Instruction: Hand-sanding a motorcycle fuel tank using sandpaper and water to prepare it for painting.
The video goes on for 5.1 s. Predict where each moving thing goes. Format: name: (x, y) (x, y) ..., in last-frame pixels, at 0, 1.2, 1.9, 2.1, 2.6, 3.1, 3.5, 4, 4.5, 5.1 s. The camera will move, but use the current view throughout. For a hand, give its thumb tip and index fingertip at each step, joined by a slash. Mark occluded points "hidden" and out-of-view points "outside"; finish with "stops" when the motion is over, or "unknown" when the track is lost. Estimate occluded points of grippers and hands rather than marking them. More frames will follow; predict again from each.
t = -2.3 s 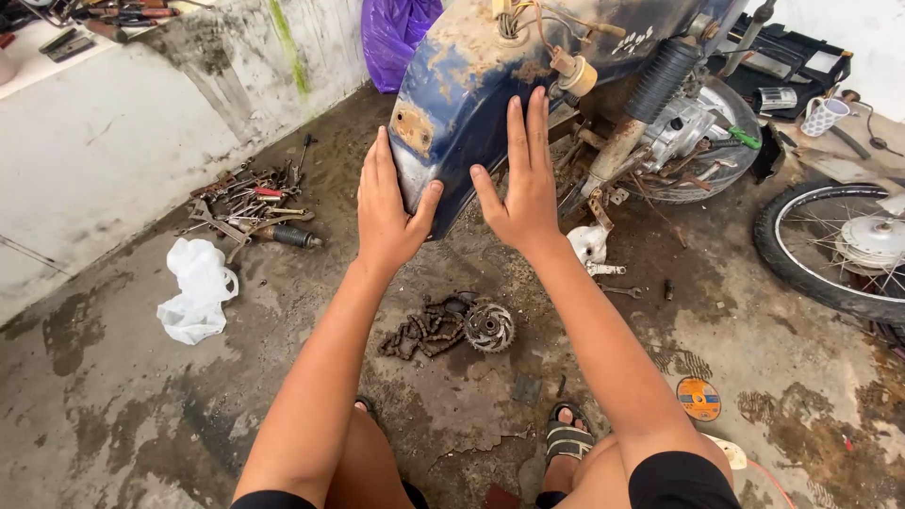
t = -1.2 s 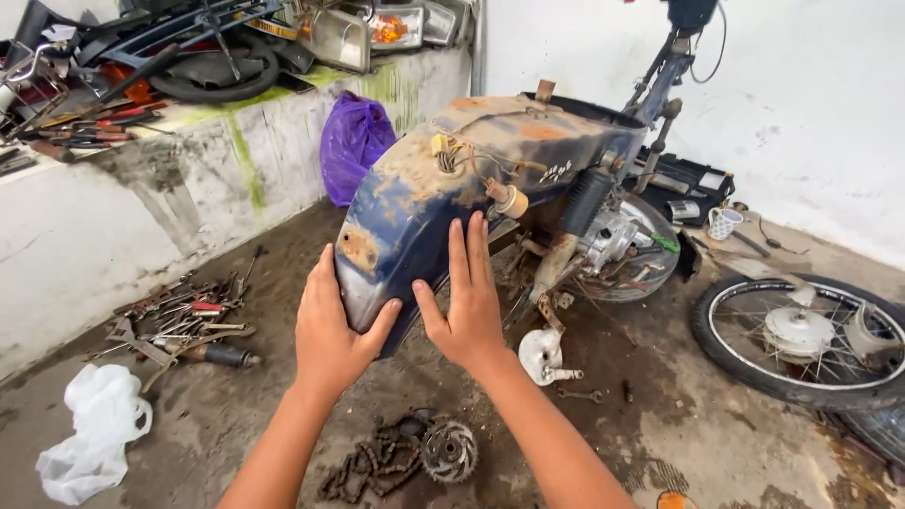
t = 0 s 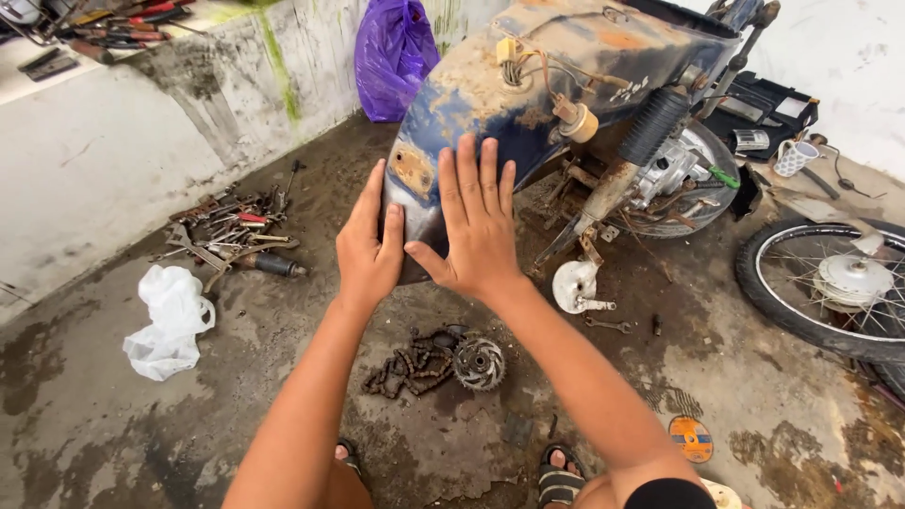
left hand: (394, 208)/(381, 161) (356, 201)/(393, 178) (369, 201)/(390, 173) (361, 200)/(391, 175) (319, 196)/(389, 177) (350, 200)/(398, 180) (349, 201)/(394, 181) (370, 200)/(396, 178) (380, 205)/(390, 178) (506, 265)/(507, 226)
right hand: (400, 243)/(444, 153) (412, 179)/(464, 103) (391, 192)/(419, 67) (415, 118)/(444, 16) (365, 233)/(371, 167) (443, 291)/(422, 253) (408, 263)/(471, 199) (468, 282)/(472, 260) (387, 308)/(441, 237) (575, 264)/(605, 223)

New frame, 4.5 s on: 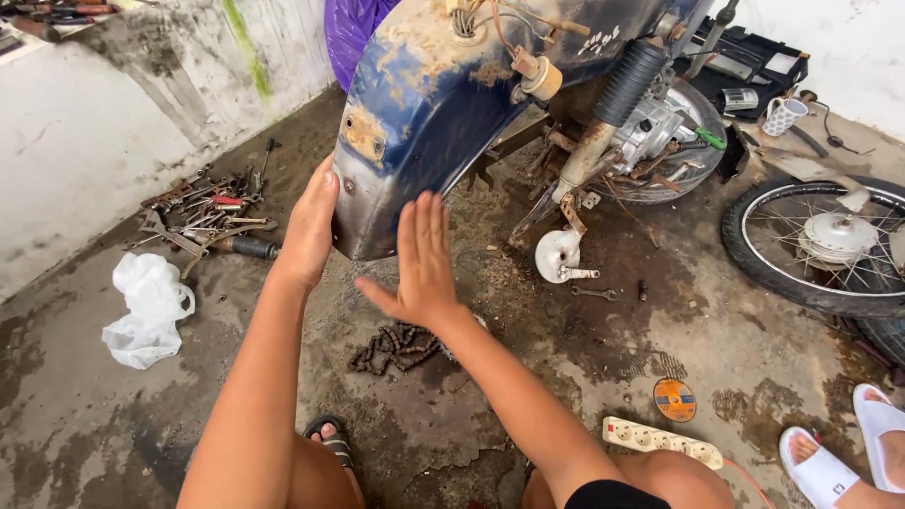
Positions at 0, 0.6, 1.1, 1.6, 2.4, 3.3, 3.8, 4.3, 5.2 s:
pink plastic bucket: hidden hidden outside (767, 317) (607, 331) (570, 326) stops
folded red sandpaper: hidden hidden hidden hidden hidden hidden (551, 339) (575, 326) hidden
left hand: (335, 170)/(349, 143) (469, 229)/(466, 187) (718, 276)/(703, 251) (743, 331)/(707, 315) (492, 327)/(482, 331) (471, 333)/(458, 334) (450, 330)/(441, 330) (503, 341)/(494, 340) (487, 350)/(479, 347)
right hand: (356, 280)/(408, 205) (548, 227)/(577, 182) (892, 253)/(892, 255) (795, 338)/(784, 357) (582, 361)/(585, 364) (542, 357)/(558, 336) (550, 325)/(556, 325) (584, 326)/(590, 314) (536, 354)/(548, 330)

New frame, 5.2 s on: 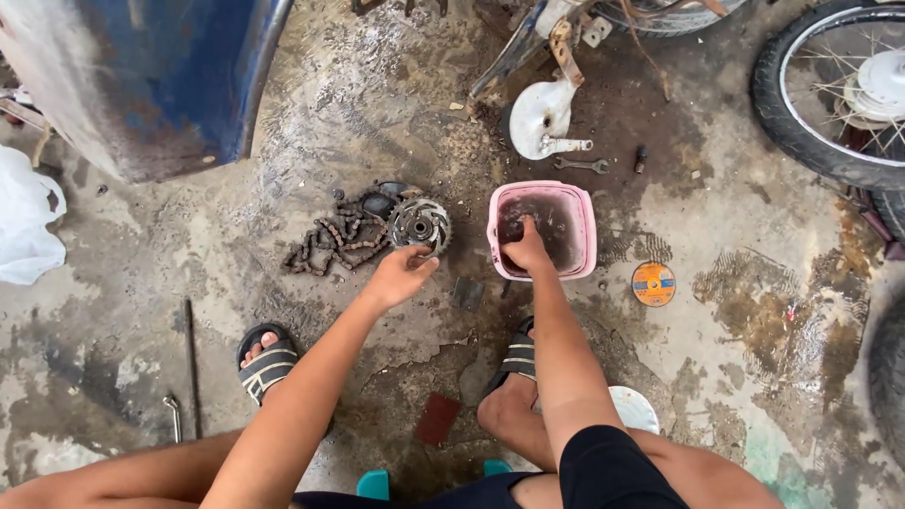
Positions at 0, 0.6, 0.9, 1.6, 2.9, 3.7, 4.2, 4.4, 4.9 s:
folded red sandpaper: hidden hidden hidden (493, 224) (484, 223) (467, 226) (472, 218) stops
small red sandpaper scrap: hidden hidden hidden hidden hidden (519, 240) (527, 224) (512, 227) hidden
left hand: (437, 260)/(431, 251) (424, 264)/(416, 253) (436, 259)/(429, 249) (490, 222)/(486, 213) (482, 233)/(474, 215) (461, 232)/(457, 216) (482, 229)/(473, 217) stops
right hand: (502, 247)/(517, 217) (495, 215)/(502, 219) (506, 222)/(510, 216) (520, 206)/(525, 196) (506, 240)/(499, 206) (525, 217)/(513, 219) (531, 196)/(531, 200) (504, 195)/(505, 199) (485, 219)/(477, 198)

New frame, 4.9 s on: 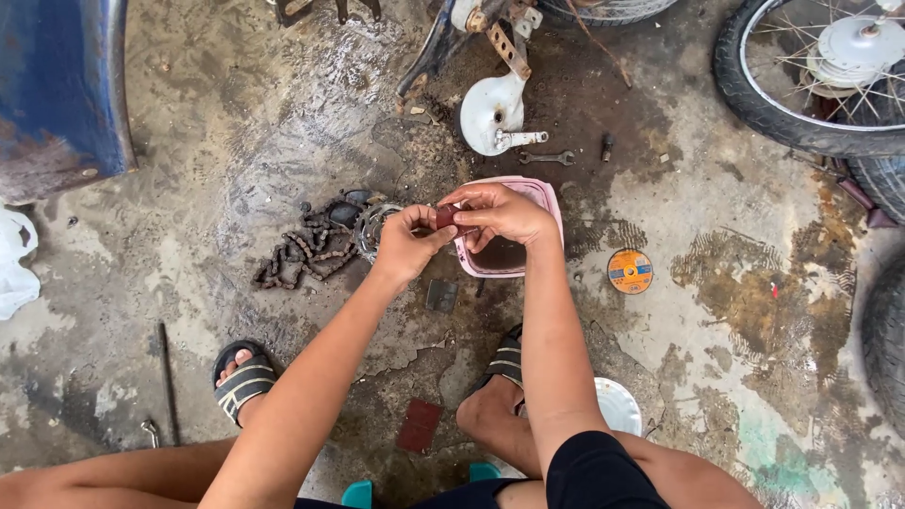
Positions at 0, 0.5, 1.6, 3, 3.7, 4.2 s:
folded red sandpaper: (447, 216) (442, 194) (435, 194) (416, 211) hidden hidden
left hand: (453, 228)/(443, 220) (433, 197)/(431, 201) (437, 193)/(424, 175) (430, 214)/(423, 201) (492, 207)/(486, 196) (441, 189)/(443, 183)
right hand: (452, 217)/(443, 198) (469, 195)/(459, 195) (442, 187)/(446, 170) (540, 194)/(546, 186) (617, 177)/(590, 179) (565, 175)/(544, 179)

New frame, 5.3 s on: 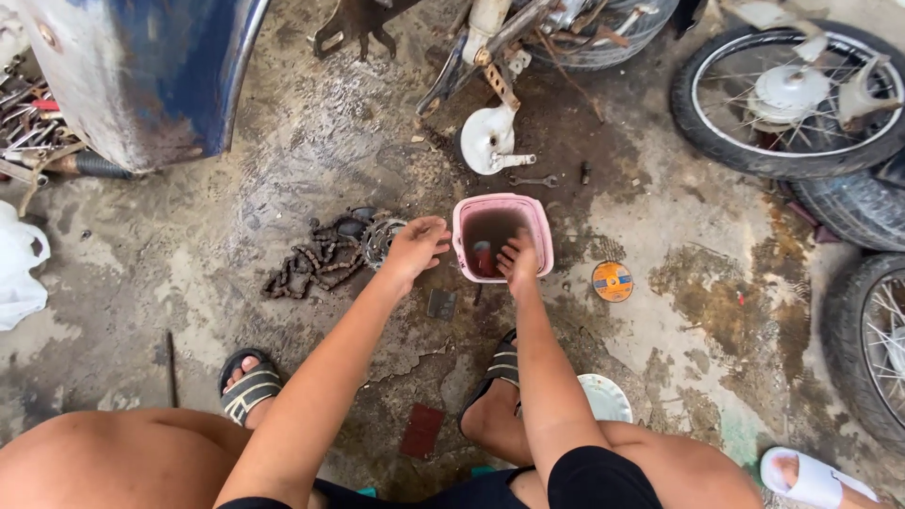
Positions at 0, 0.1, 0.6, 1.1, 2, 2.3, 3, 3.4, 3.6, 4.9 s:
folded red sandpaper: (482, 259) (479, 253) (462, 223) (440, 186) (349, 179) (338, 131) outside outside outside outside
left hand: (442, 221)/(440, 220) (429, 223)/(426, 223) (378, 244)/(376, 244) (348, 241)/(342, 223) (340, 202)/(326, 145) (341, 168)/(337, 134) (162, 178)/(176, 159) (81, 166)/(66, 125) (106, 157)/(97, 119) (213, 139)/(102, 31)
right hand: (515, 228)/(508, 234) (468, 249)/(477, 244) (461, 262)/(471, 266) (439, 186)/(449, 172) (385, 167)/(383, 147) (348, 244)/(345, 157) outside outside outside outside

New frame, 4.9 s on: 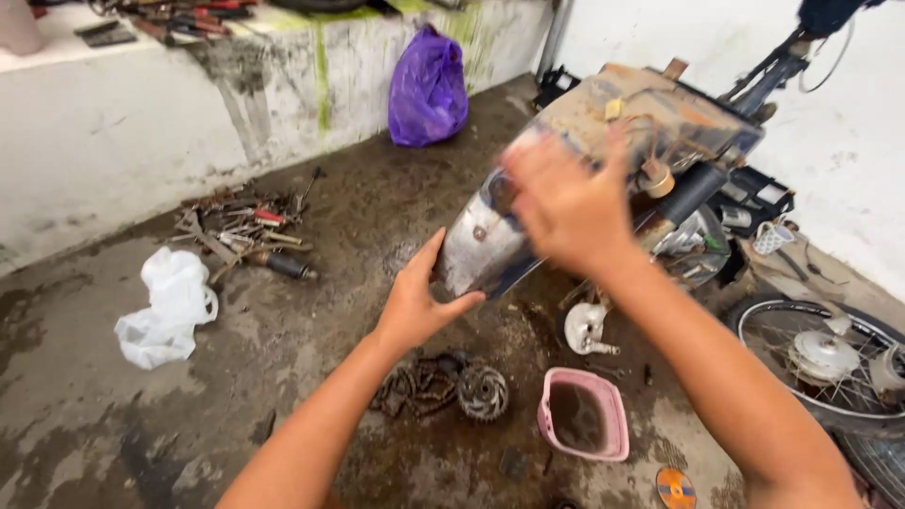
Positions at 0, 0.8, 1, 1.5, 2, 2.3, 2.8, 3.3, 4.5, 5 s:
folded red sandpaper: (518, 158) (526, 168) (516, 159) (505, 171) (503, 185) (486, 187) (500, 208) (494, 204) (500, 211) (492, 201)
left hand: (482, 294)/(442, 225) (480, 295)/(442, 228) (479, 295)/(444, 226) (481, 288)/(438, 226) (481, 293)/(439, 228) (492, 290)/(442, 229) (494, 288)/(443, 229) (501, 286)/(447, 225) (504, 282)/(450, 214) (506, 289)/(451, 218)
right hand: (513, 209)/(504, 162) (507, 208)/(510, 157) (513, 205)/(507, 151) (525, 202)/(512, 164) (520, 216)/(509, 198) (487, 215)/(483, 189) (498, 236)/(496, 199) (492, 233)/(487, 189) (495, 239)/(490, 191) (488, 229)/(487, 186)

